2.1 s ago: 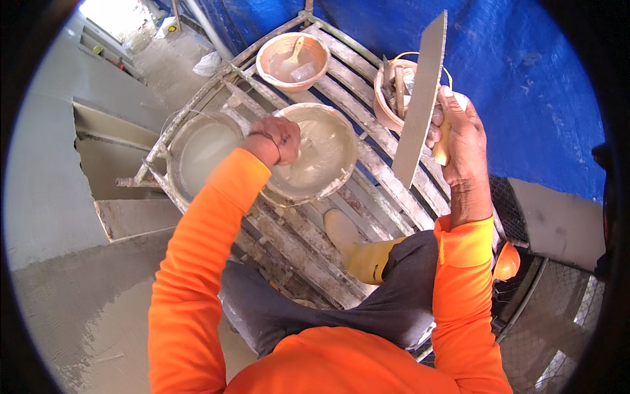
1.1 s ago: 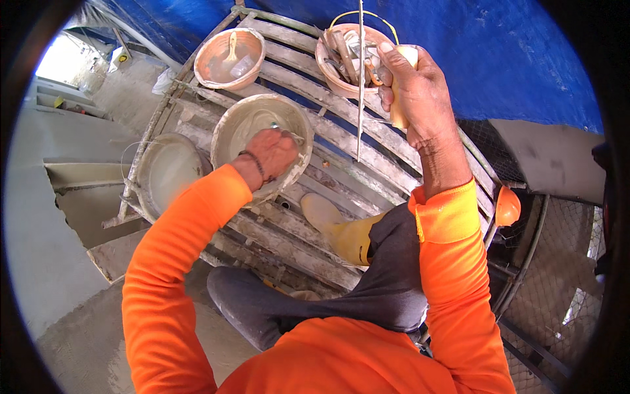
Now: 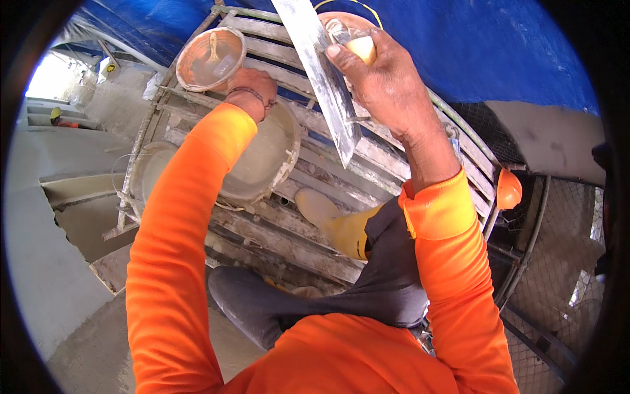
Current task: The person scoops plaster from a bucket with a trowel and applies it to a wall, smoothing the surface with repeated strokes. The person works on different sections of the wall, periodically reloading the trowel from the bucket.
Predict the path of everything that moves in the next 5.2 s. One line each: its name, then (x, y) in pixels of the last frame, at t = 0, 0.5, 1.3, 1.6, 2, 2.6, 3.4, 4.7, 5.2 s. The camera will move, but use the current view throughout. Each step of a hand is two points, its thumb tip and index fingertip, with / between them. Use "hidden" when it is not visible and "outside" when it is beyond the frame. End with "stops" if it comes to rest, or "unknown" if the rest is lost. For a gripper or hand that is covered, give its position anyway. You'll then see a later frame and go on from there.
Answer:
rectangular steel finishing trowel with yellow handle: (325, 74) (335, 69) (307, 75) (289, 91) (244, 156) (274, 146) (185, 276) (118, 382) hidden
small plaster-coated scooping trowel: (256, 146) (271, 144) (265, 147) (237, 136) (219, 152) (230, 168) (244, 160) stops
left hand: (257, 100)/(258, 94) (254, 168)/(251, 168) (251, 180)/(241, 178) (229, 189)/(226, 185) (218, 216)/(202, 203) (230, 216)/(224, 200) (240, 336)/(221, 344) outside outside
right hand: (330, 48)/(345, 43) (336, 46)/(357, 52) (308, 60)/(320, 64) (297, 77)/(298, 87) (253, 143)/(232, 150) (275, 153)/(265, 159) (181, 270)/(184, 280) (107, 383)/(122, 379) unknown

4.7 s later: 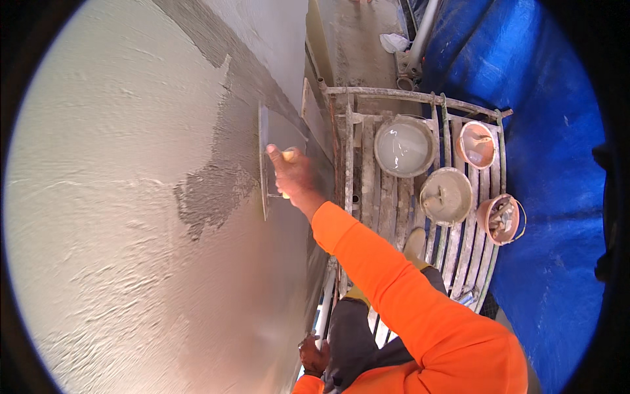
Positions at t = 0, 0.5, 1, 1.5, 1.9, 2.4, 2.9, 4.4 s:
rectangular steel finishing trowel with yellow handle: (276, 161) (153, 256) (319, 184) (306, 161) (284, 143) (208, 161) (215, 191) (209, 281)
left hand: (326, 341)/(316, 336) (317, 345)/(308, 336) (323, 358)/(314, 352) (341, 357)/(333, 356) (329, 339)/(319, 333) (317, 344)/(309, 336) (324, 344)/(315, 337) (307, 360)/(300, 354)
right hand: (269, 147)/(278, 163) (175, 288)/(199, 266) (323, 170)/(322, 182) (306, 152)/(310, 164) (284, 131)/(290, 147) (222, 178)/(244, 165) (236, 201)/(254, 179) (228, 292)/(240, 279)

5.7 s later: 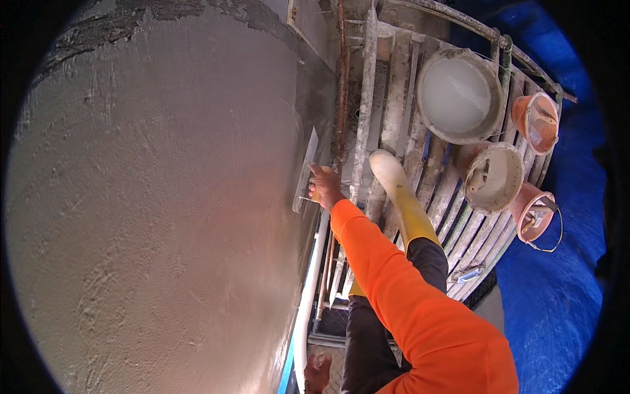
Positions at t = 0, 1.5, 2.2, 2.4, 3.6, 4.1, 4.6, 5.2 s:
rectangular steel finishing trowel with yellow handle: (308, 171) outside (197, 324) hidden hidden (141, 235) (194, 156) hidden
left hand: (327, 358)/(322, 351) (302, 358)/(293, 350) (299, 366)/(292, 357) (304, 367)/(296, 358) (303, 361)/(294, 347) (317, 361)/(309, 351) (321, 360)/(313, 347) (302, 349)/(293, 336)
right hand: (307, 162)/(311, 169) outside (192, 343)/(233, 324) unknown

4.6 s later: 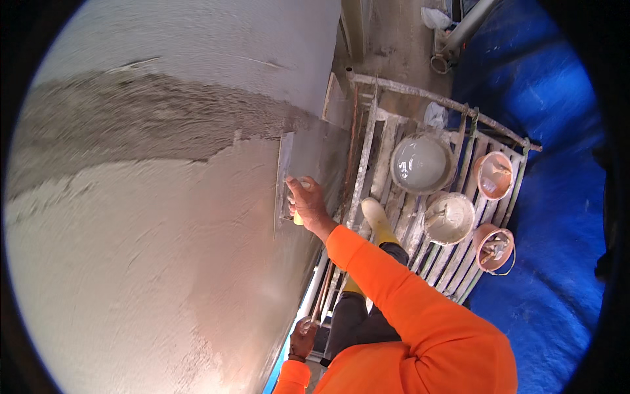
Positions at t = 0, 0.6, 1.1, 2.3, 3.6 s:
rectangular steel finishing trowel with yellow handle: (286, 185) (160, 301) (276, 359) (426, 297) (340, 364)
left hand: (315, 324)/(309, 318) (301, 320)/(295, 313) (298, 329)/(294, 323) (337, 359)/(327, 355) (334, 383)/(340, 372)
right hand: (288, 177)/(294, 189) (177, 314)/(199, 312) (275, 359)/(284, 356) (431, 281)/(429, 282) (339, 365)/(340, 361)

